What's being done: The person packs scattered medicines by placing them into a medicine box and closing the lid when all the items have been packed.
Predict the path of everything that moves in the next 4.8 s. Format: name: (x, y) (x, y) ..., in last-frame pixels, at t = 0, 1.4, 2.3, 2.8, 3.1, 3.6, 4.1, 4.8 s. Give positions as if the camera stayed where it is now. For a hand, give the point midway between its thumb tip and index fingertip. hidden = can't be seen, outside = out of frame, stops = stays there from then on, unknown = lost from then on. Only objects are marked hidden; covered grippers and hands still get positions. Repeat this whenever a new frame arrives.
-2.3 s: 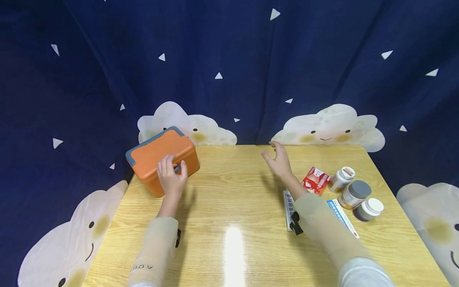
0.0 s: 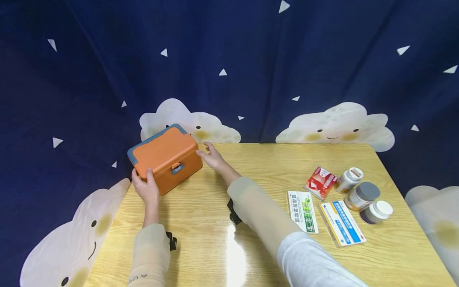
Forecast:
orange plastic medicine box with hinged lid: (166, 159) (174, 165) (179, 168) (182, 169) (184, 169) (188, 170) (192, 171) (202, 172)
left hand: (144, 168) (151, 176) (156, 179) (159, 180) (161, 180) (164, 181) (168, 181) (177, 179)
right hand: (203, 146) (203, 151) (209, 154) (212, 155) (215, 156) (218, 157) (223, 160) (233, 166)

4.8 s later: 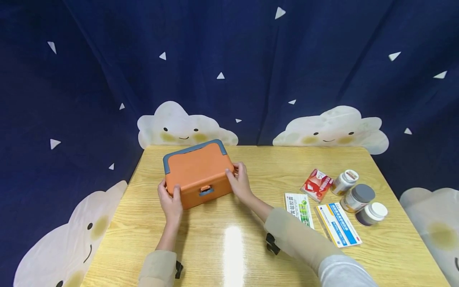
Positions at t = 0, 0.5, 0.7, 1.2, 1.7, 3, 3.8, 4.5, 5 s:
orange plastic medicine box with hinged lid: (199, 174) (206, 175) (208, 175) (214, 177) (219, 178) (233, 183) (240, 188) (244, 190) (245, 191)
left hand: (174, 181) (180, 181) (182, 181) (187, 181) (193, 181) (205, 184) (212, 188) (215, 189) (217, 191)
right hand: (231, 167) (237, 171) (240, 172) (246, 176) (251, 179) (267, 189) (274, 194) (279, 197) (280, 199)

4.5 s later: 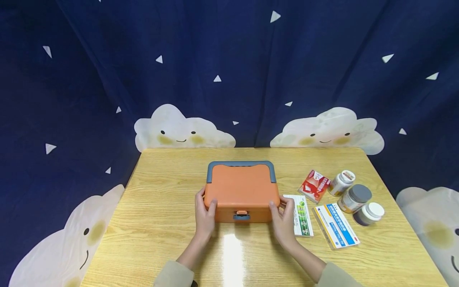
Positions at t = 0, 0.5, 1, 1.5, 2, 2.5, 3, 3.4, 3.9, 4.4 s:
left hand: (213, 192) (215, 193) (214, 193) (215, 194) (213, 194) (215, 194) (214, 193) (214, 188) (214, 177) (212, 167)
right hand: (277, 199) (278, 200) (277, 201) (278, 195) (274, 196) (273, 195) (274, 194) (274, 189) (275, 179) (279, 171)

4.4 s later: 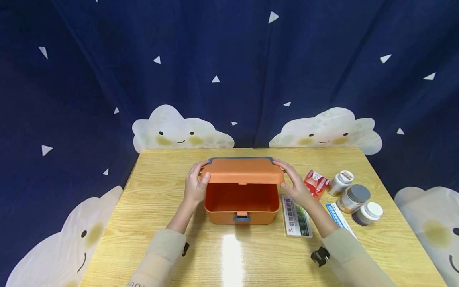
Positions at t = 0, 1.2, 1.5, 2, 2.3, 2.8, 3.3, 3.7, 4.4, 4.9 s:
left hand: (211, 168) (208, 155) (211, 154) (211, 150) (212, 148) (213, 145) (213, 148) (213, 151) (215, 158) (215, 160)
right hand: (278, 171) (280, 153) (279, 149) (276, 147) (275, 145) (274, 143) (274, 145) (272, 149) (271, 155) (270, 158)

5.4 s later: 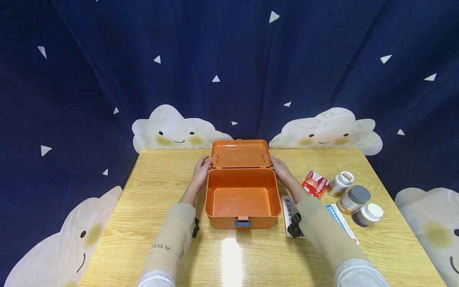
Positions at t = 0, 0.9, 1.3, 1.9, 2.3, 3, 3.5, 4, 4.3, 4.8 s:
white and green medicine carton: (291, 214) (291, 214) (291, 214) (291, 214) (291, 214) (291, 214) (296, 215) (296, 212) (297, 206) (301, 188)
left hand: (213, 158) (212, 186) (211, 191) stops
right hand: (272, 158) (279, 163) (283, 173) (290, 193) (292, 202) (295, 208) (295, 210) (296, 206) (298, 201) (303, 182)

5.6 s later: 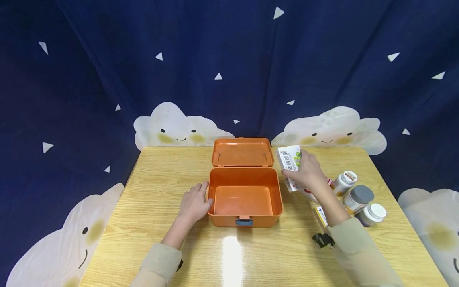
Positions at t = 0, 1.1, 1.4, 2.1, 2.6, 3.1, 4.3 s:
white and green medicine carton: (293, 168) (255, 170) (250, 174) (246, 185) (248, 189) (250, 193) (251, 195)
right hand: (295, 160) (253, 166) (246, 172) (242, 186) (243, 190) (246, 193) (247, 194)

